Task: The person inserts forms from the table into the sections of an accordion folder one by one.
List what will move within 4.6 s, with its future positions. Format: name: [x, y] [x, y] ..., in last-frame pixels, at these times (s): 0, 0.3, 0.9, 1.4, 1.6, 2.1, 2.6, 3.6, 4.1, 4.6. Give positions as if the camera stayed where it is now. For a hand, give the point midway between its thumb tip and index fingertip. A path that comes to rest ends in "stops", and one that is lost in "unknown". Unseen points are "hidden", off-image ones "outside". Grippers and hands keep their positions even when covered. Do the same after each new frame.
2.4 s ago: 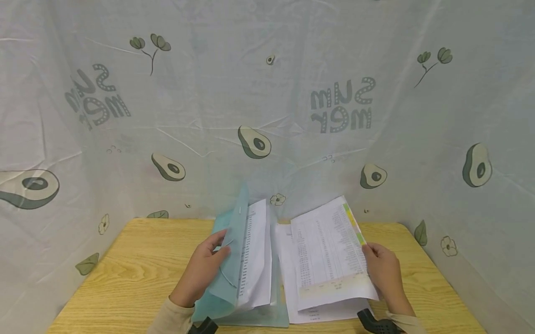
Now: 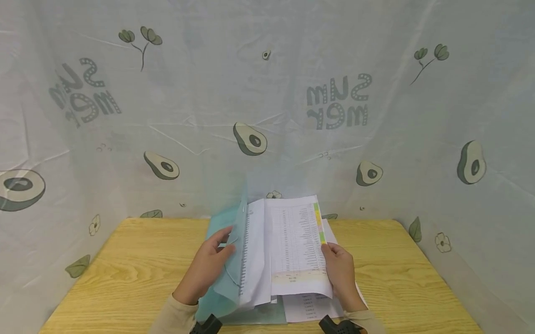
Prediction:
form with colorful edge: [294, 246] [294, 246] [293, 248] [285, 253] [282, 258] [284, 257] [282, 255] [278, 257] stops
right hand: [328, 244] [329, 244] [330, 242] [311, 247] [303, 251] [303, 256] [302, 261] [295, 271] [289, 271] [284, 277]

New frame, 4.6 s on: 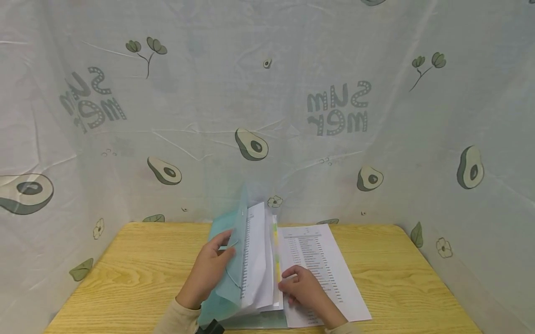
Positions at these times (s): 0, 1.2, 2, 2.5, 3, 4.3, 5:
white printed form: [318, 270] [316, 273] [321, 266] [323, 267] [321, 269] [314, 256] [307, 259]
right hand: [285, 283] [348, 276] [359, 266] [360, 261] [353, 262] [354, 248] [344, 250]

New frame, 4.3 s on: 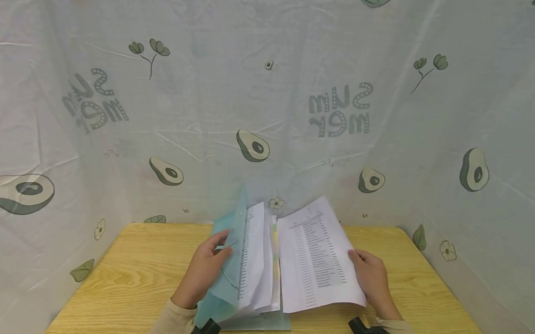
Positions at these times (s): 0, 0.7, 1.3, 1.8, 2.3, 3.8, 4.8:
white printed form: [316, 257] [310, 259] [305, 261] [300, 264] [299, 263] [294, 271] [285, 275]
right hand: [356, 250] [346, 252] [340, 254] [332, 257] [329, 258] [317, 270] [291, 269]

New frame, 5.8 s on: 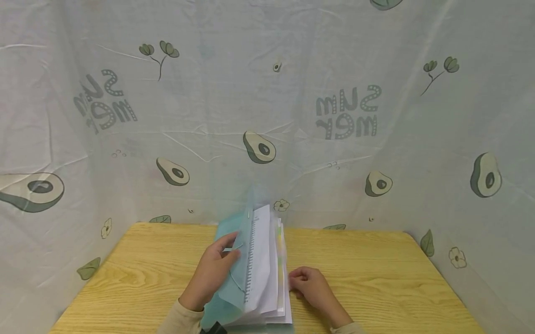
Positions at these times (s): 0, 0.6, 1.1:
white printed form: [288, 292] [280, 320] hidden
left hand: [245, 241] [247, 241] [265, 254]
right hand: [294, 280] [294, 279] [307, 268]

